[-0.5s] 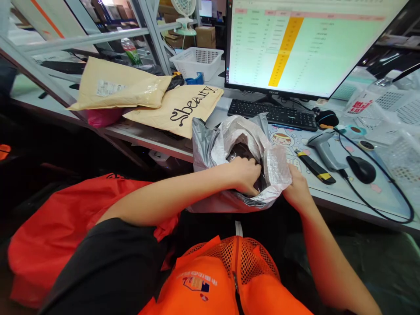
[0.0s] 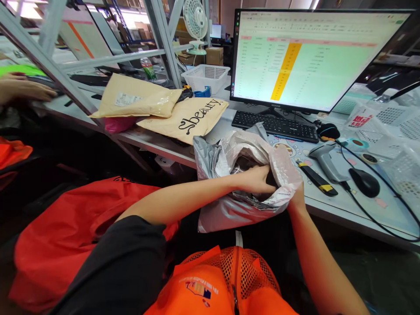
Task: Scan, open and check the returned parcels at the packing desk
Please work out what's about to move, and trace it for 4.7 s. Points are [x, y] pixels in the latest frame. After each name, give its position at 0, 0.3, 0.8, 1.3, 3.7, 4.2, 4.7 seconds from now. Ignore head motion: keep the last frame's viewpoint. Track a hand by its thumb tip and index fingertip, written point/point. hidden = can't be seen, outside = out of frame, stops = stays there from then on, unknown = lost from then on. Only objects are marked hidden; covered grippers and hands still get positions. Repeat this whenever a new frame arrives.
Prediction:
gray plastic mailer bag: [244, 182] [244, 183] [248, 183] [244, 196] [243, 178] [253, 177] [272, 176]
pink garment in clear zip bag: [249, 168] [251, 166] [248, 150] [267, 161] [262, 120] [313, 94] [244, 117]
left hand: [278, 191]/[280, 171] [281, 177]/[280, 174] [244, 134]/[240, 137] [281, 146]/[267, 150] [225, 119]/[224, 124] [241, 101]/[239, 119] [191, 97]/[197, 107]
right hand: [279, 173]/[278, 169] [280, 171]/[278, 167] [302, 163]/[297, 173] [297, 156]/[299, 133] [232, 188]/[233, 169] unknown

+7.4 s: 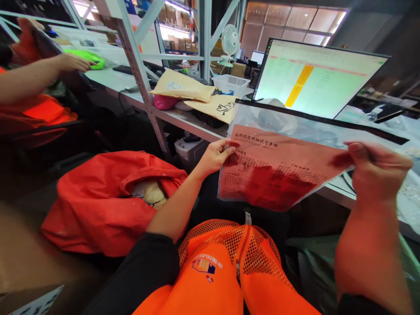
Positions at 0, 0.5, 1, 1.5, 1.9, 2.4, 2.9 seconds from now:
pink garment in clear zip bag: [285, 162] [290, 155] [289, 148] [284, 167] [280, 182] [266, 155] [278, 148]
left hand: [238, 150]/[238, 147] [238, 139]/[237, 139] [233, 130]/[231, 126] [281, 188]/[283, 151] [257, 150]/[253, 142] [235, 131]/[231, 122] [239, 131]/[236, 122]
right hand: [348, 144]/[347, 142] [358, 136]/[355, 138] unknown

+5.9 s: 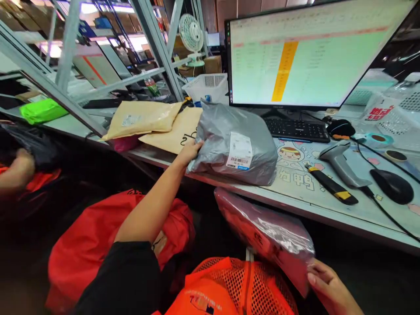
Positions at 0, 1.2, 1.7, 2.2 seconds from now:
pink garment in clear zip bag: [266, 234] [294, 244] [318, 233] [359, 215]
right hand: [308, 273]/[301, 272] [316, 261]/[323, 273] unknown

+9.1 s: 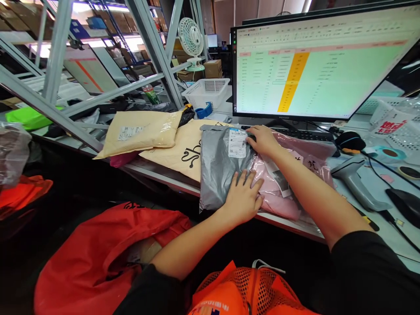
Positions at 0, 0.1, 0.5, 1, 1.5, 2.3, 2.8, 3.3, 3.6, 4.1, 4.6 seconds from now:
pink garment in clear zip bag: [292, 179] [292, 179] [292, 179] [292, 179] [292, 179] [305, 195] [283, 156] [289, 168] [287, 170] [291, 174] [291, 174]
left hand: [265, 197]/[263, 179] [269, 193]/[264, 173] [264, 194]/[253, 167] [265, 197]/[255, 169] [266, 198]/[256, 171] [262, 192]/[273, 178] [253, 168]/[251, 150] [267, 181]/[261, 163] [257, 196]/[249, 172] [232, 181]/[226, 162] [238, 153]/[230, 135]
right hand: [246, 137]/[245, 130] [246, 135]/[245, 129] [250, 144]/[250, 135] [254, 139]/[254, 138] [251, 129]/[250, 126] [315, 165]/[320, 153] [265, 205]/[266, 183] [261, 219]/[260, 198] [267, 220]/[267, 198] [268, 205]/[268, 186] [265, 209]/[265, 188]

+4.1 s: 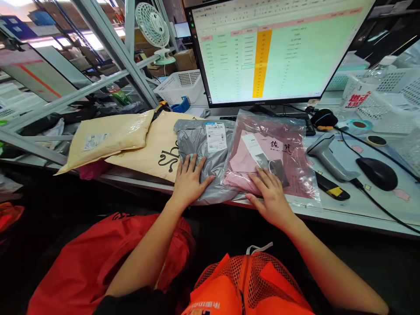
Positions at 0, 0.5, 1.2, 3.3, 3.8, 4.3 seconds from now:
gray plastic mailer bag: [205, 160] [203, 161] [202, 161] [199, 152] stops
left hand: [212, 175]/[204, 157] [213, 145]/[204, 128] [226, 150]/[222, 135] [234, 187]/[234, 167] [235, 186]/[235, 167] [240, 185]/[239, 167]

